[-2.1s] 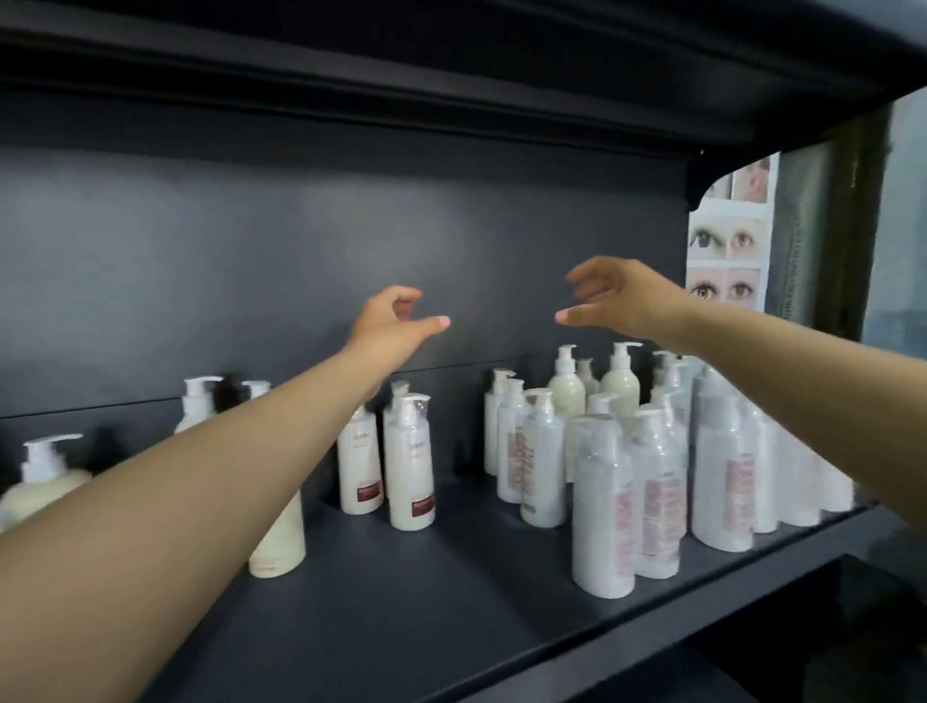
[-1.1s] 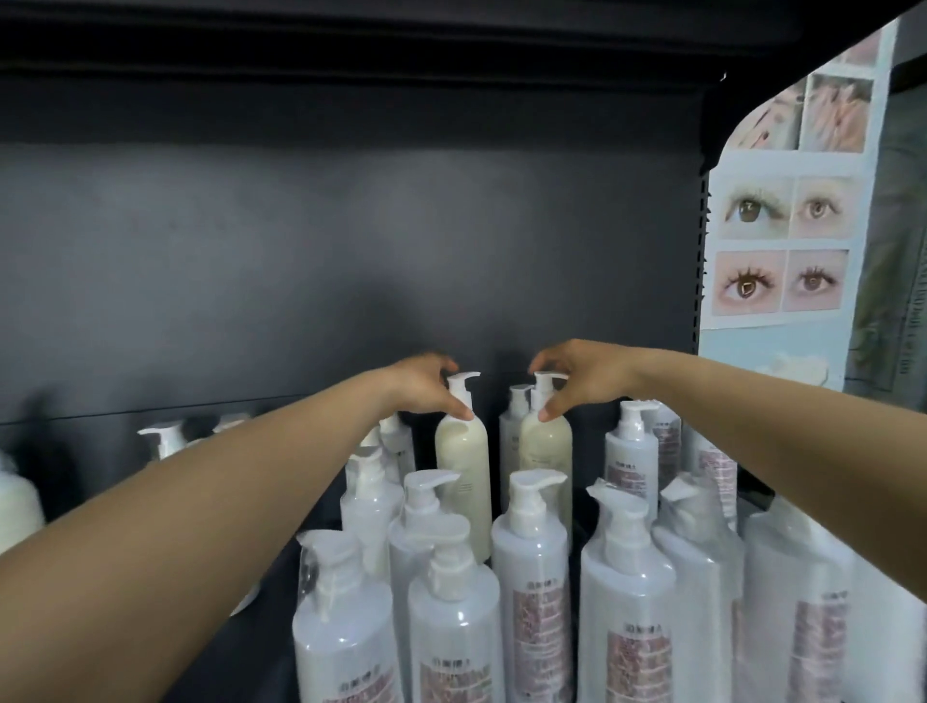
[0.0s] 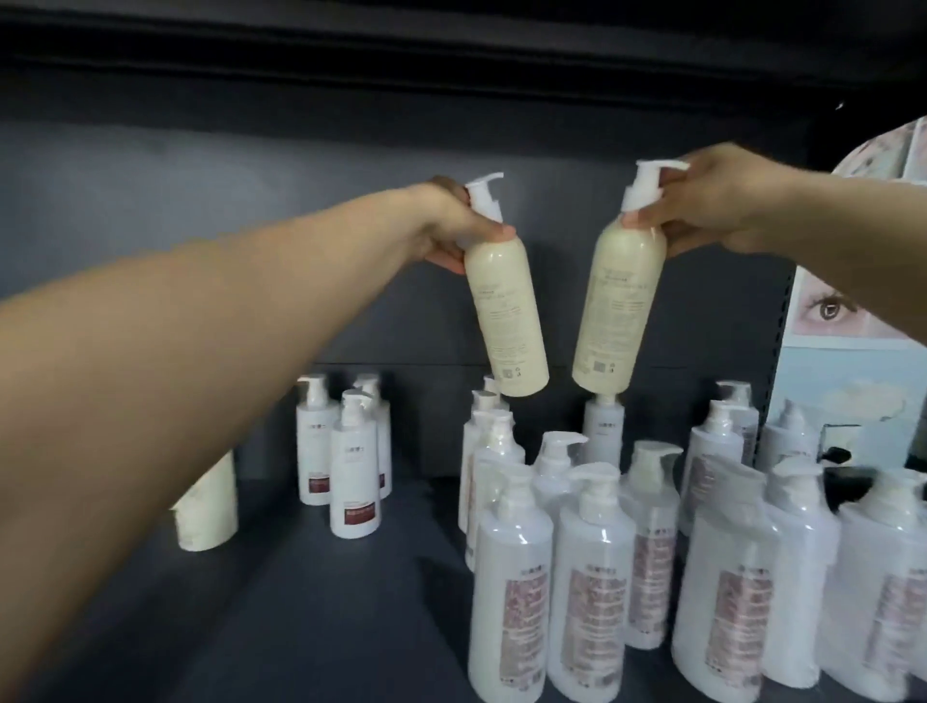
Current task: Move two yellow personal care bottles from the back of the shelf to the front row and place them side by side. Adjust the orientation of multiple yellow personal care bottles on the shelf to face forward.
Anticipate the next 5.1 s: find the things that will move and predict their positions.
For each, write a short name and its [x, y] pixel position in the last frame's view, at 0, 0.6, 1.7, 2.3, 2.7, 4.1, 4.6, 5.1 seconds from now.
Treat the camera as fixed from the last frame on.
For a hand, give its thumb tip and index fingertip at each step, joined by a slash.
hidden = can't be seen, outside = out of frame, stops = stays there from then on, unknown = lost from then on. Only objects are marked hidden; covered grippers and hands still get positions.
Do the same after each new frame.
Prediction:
tall yellow pump bottle: [505, 304] [83, 500] [60, 526] [52, 531] stops
tall yellow pump bottle: [618, 297] [168, 510] [114, 541] [84, 566] stops
squat yellow pump bottle: hidden [44, 423] [44, 423] [44, 423] [44, 423] [27, 453] [35, 451] [50, 448]
left hand: [516, 238]/[494, 228] [114, 423]/[131, 387] [81, 444]/[90, 423] outside outside outside outside/[8, 371] outside/[20, 375]
right hand: [622, 224]/[627, 206] [140, 422]/[193, 394] [82, 461]/[124, 431] outside outside [18, 400]/[26, 385] [33, 394]/[33, 387] [35, 414]/[53, 386]

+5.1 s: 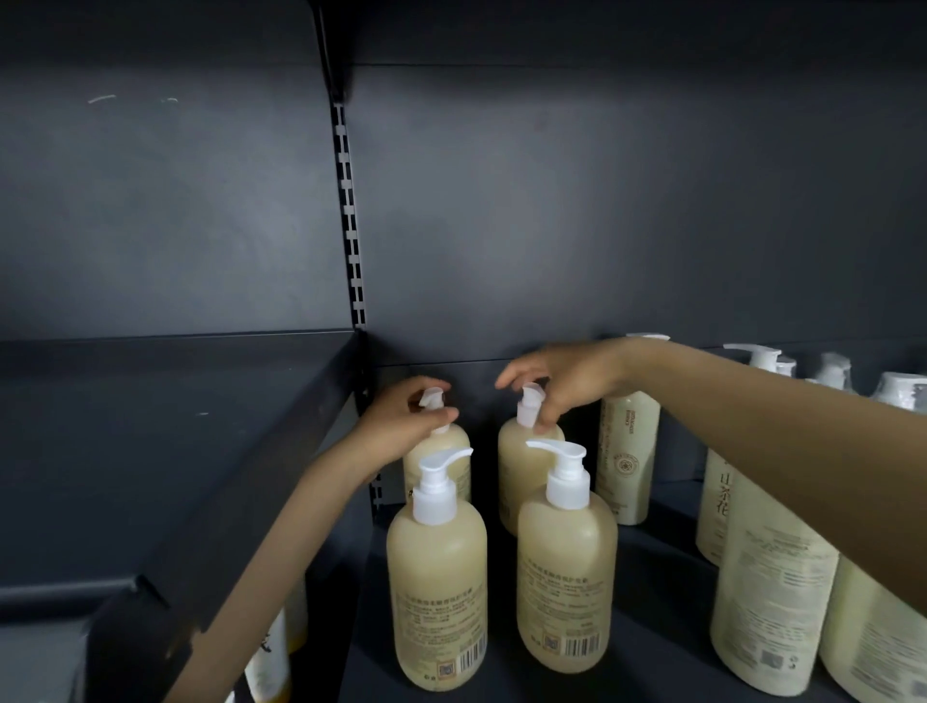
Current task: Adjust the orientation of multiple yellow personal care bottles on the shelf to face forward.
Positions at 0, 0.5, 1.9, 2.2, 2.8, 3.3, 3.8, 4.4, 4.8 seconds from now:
squat yellow pump bottle: [524, 467] [525, 466] [507, 457] stops
squat yellow pump bottle: [437, 587] [437, 587] [437, 587] [431, 595] [435, 562] [434, 550] [429, 543] [440, 538] [461, 571]
squat yellow pump bottle: [566, 574] [566, 574] [566, 574] [556, 568] [551, 560] [549, 539] stops
left hand: [454, 409]/[452, 385] [452, 422]/[442, 408] [416, 531]/[438, 477] [449, 575]/[455, 495] [459, 544]/[457, 477] [444, 540]/[449, 478] [454, 527]/[443, 474] [468, 528]/[421, 485] [617, 479]/[556, 401]
right hand: [535, 430]/[501, 394] [515, 417]/[524, 409] [613, 470]/[531, 422] [606, 510]/[522, 480] [568, 501]/[519, 474] [566, 486]/[527, 440] [533, 483]/[541, 458] [551, 471]/[556, 433] [756, 400]/[710, 320]

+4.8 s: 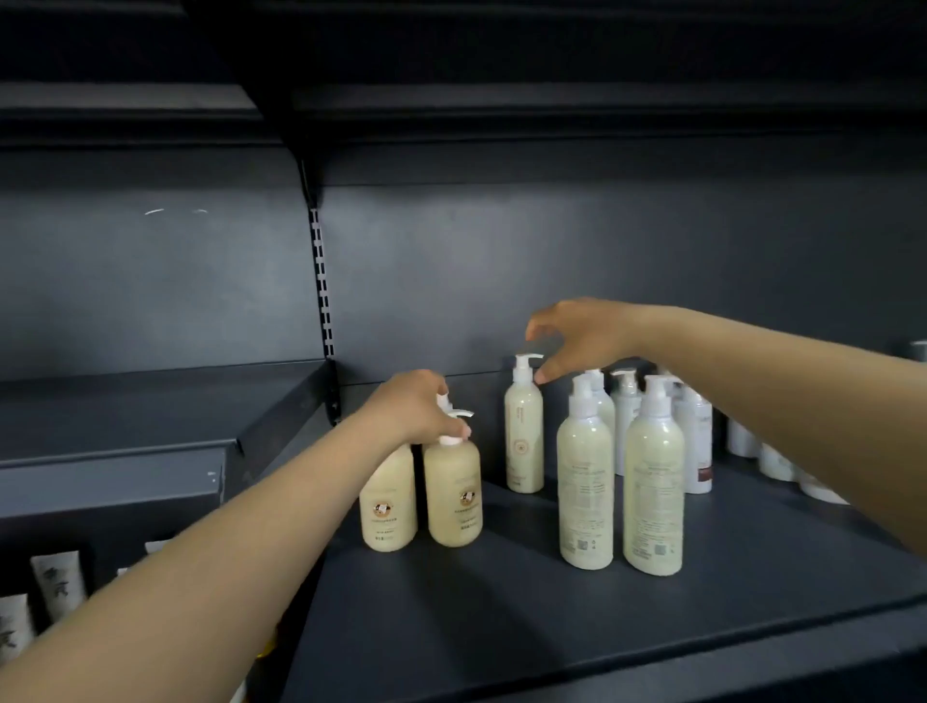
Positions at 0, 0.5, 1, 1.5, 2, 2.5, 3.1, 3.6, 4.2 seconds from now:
tall yellow pump bottle: [524, 432] [524, 432] [521, 424] [515, 423] [497, 433] [498, 435] [497, 434] [503, 429] [531, 449]
tall yellow pump bottle: [603, 407] [603, 407] [599, 422] [596, 418] [569, 391] [575, 393] [590, 392] [619, 398] [619, 398]
left hand: [472, 428]/[447, 391] [519, 382]/[497, 341] [538, 372]/[519, 333] [527, 382]/[523, 366] [503, 383]/[499, 365] [505, 382]/[501, 365] [506, 381]/[496, 362] [517, 381]/[497, 348] [590, 431]/[600, 415]
right hand: [533, 378]/[524, 340] [613, 360]/[603, 327] [587, 388]/[578, 370] [583, 389]/[576, 383] [552, 382]/[545, 372] [552, 382]/[547, 371] [551, 381]/[551, 369] [573, 365]/[562, 338] [670, 413]/[633, 399]

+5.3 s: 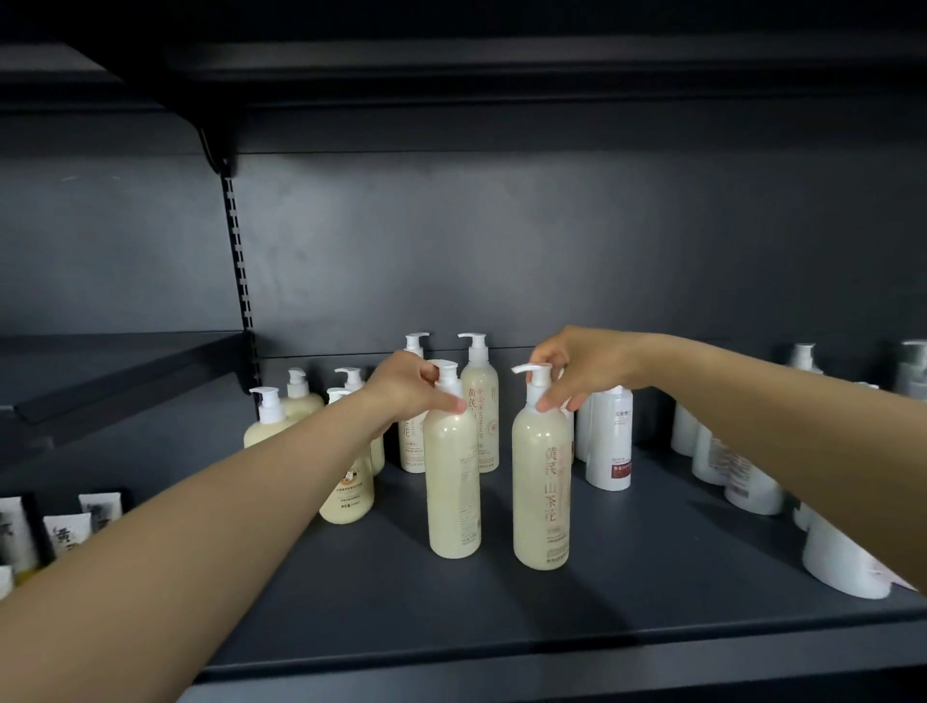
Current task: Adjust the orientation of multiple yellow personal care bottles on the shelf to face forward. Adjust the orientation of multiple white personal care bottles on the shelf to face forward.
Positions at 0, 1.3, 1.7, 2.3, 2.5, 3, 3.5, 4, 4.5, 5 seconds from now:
tall yellow pump bottle: [452, 475] [428, 441] [419, 441] [438, 372] stops
tall yellow pump bottle: [542, 481] [484, 442] [492, 440] [499, 449] stops
white pump bottle with red label: [556, 422] [556, 422] [556, 422] [556, 422] [556, 422] [556, 422] [556, 422] [560, 418] [555, 417] [538, 416]
white pump bottle with red label: [584, 431] [584, 431] [584, 431] [584, 431] [584, 431] [584, 431] [584, 431] [600, 375] [601, 378] [589, 402]
left hand: [467, 404]/[445, 389] [440, 392]/[425, 378] [436, 388]/[415, 381] [454, 373]/[440, 316] [486, 389]/[479, 322] [567, 404]/[563, 342] [577, 359]/[568, 328] [561, 367]/[557, 349] [551, 364]/[553, 356] [533, 366]/[538, 356]
right hand: [535, 410]/[533, 392] [478, 384]/[481, 368] [481, 384]/[489, 367] [531, 388]/[526, 351] [587, 403]/[575, 359] [691, 410]/[665, 358] [659, 344]/[638, 322] [617, 366]/[590, 357] [598, 364]/[589, 361] [574, 363]/[575, 360]

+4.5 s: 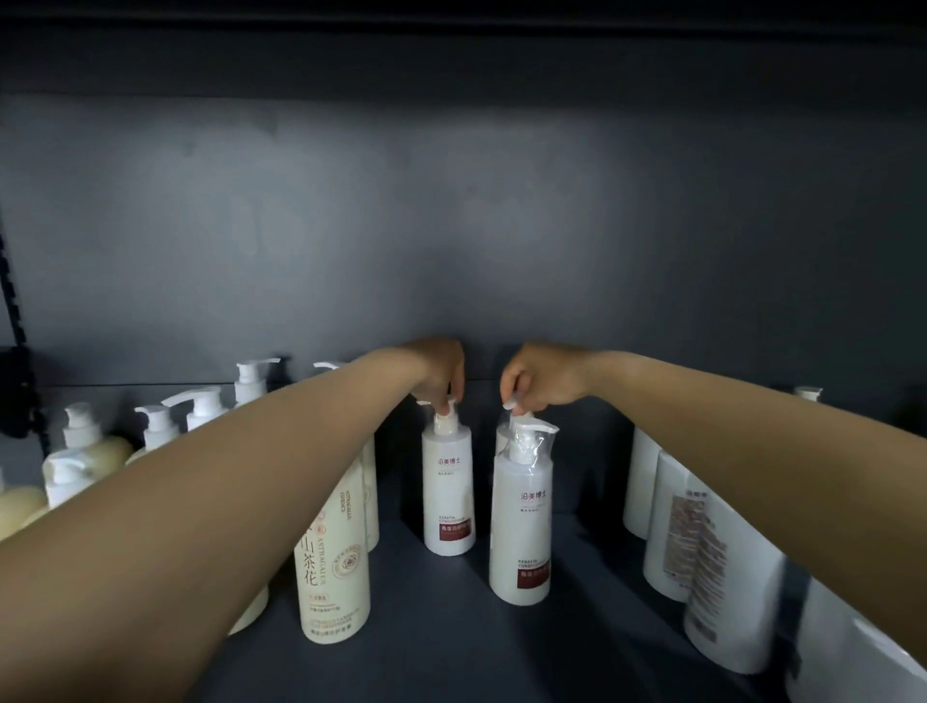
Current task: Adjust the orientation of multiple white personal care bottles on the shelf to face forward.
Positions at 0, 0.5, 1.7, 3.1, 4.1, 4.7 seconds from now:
white pump bottle with red label: [448, 486] [425, 483] [458, 504] stops
white pump bottle with red label: [508, 435] [486, 474] [493, 473] stops
white pump bottle with red label: [521, 522] [521, 522] [522, 520] [430, 529] [424, 534] [423, 544]
white pump bottle with red label: [674, 529] [674, 529] [675, 516] [543, 531] [518, 537] [519, 547]
left hand: [446, 408]/[457, 395] [423, 409]/[437, 394] [537, 445]/[554, 413] [434, 438]/[453, 429] [429, 438]/[449, 429] [428, 447]/[450, 437]
right hand: [514, 410]/[505, 404] [482, 407]/[485, 402] [689, 445]/[662, 420] [548, 441]/[530, 438] [520, 453]/[503, 440] [521, 455]/[500, 444]

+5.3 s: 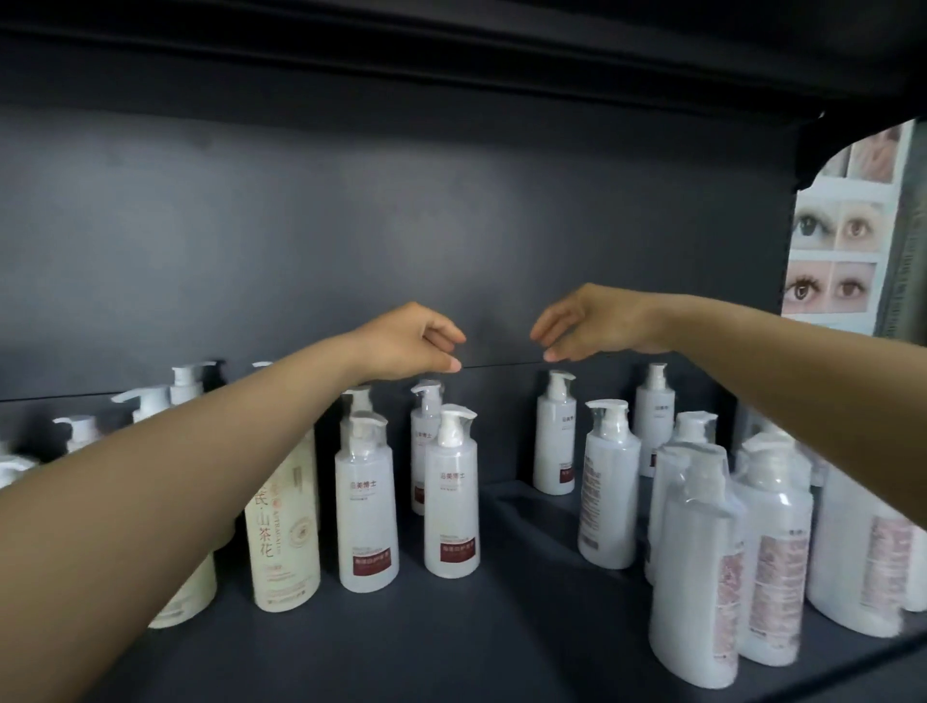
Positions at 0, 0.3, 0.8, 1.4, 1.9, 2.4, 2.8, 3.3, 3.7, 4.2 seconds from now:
white pump bottle with red label: [555, 438] [555, 438] [562, 407] [558, 414] [535, 424] [503, 441] [496, 442] stops
white pump bottle with red label: [655, 416] [655, 416] [664, 422] [659, 425] [619, 419] [553, 423] [544, 435] [610, 428] stops
white pump bottle with red label: [610, 490] [610, 490] [610, 490] [610, 490] [610, 490] [610, 490] [610, 490] [610, 490] [598, 472] [537, 460]
white pump bottle in plastic wrap: [678, 464] [678, 464] [678, 464] [678, 464] [678, 464] [678, 464] [678, 464] [678, 464] [694, 465] [618, 447]
left hand: [457, 369]/[464, 342] [542, 361]/[539, 333] [570, 387]/[570, 362] [561, 390]/[565, 379] [529, 376]/[534, 373] [489, 392]/[495, 390] [480, 394]/[491, 388] [595, 400]/[620, 376] [619, 422]/[628, 406] [544, 391]/[559, 380]
right hand: [547, 359]/[532, 342] [628, 351]/[611, 335] [654, 377]/[633, 356] [657, 384]/[639, 376] [614, 374]/[606, 369] [546, 380]/[537, 376] [540, 388]/[523, 382] [672, 377]/[631, 372] [702, 440]/[678, 434] [624, 398]/[608, 395]

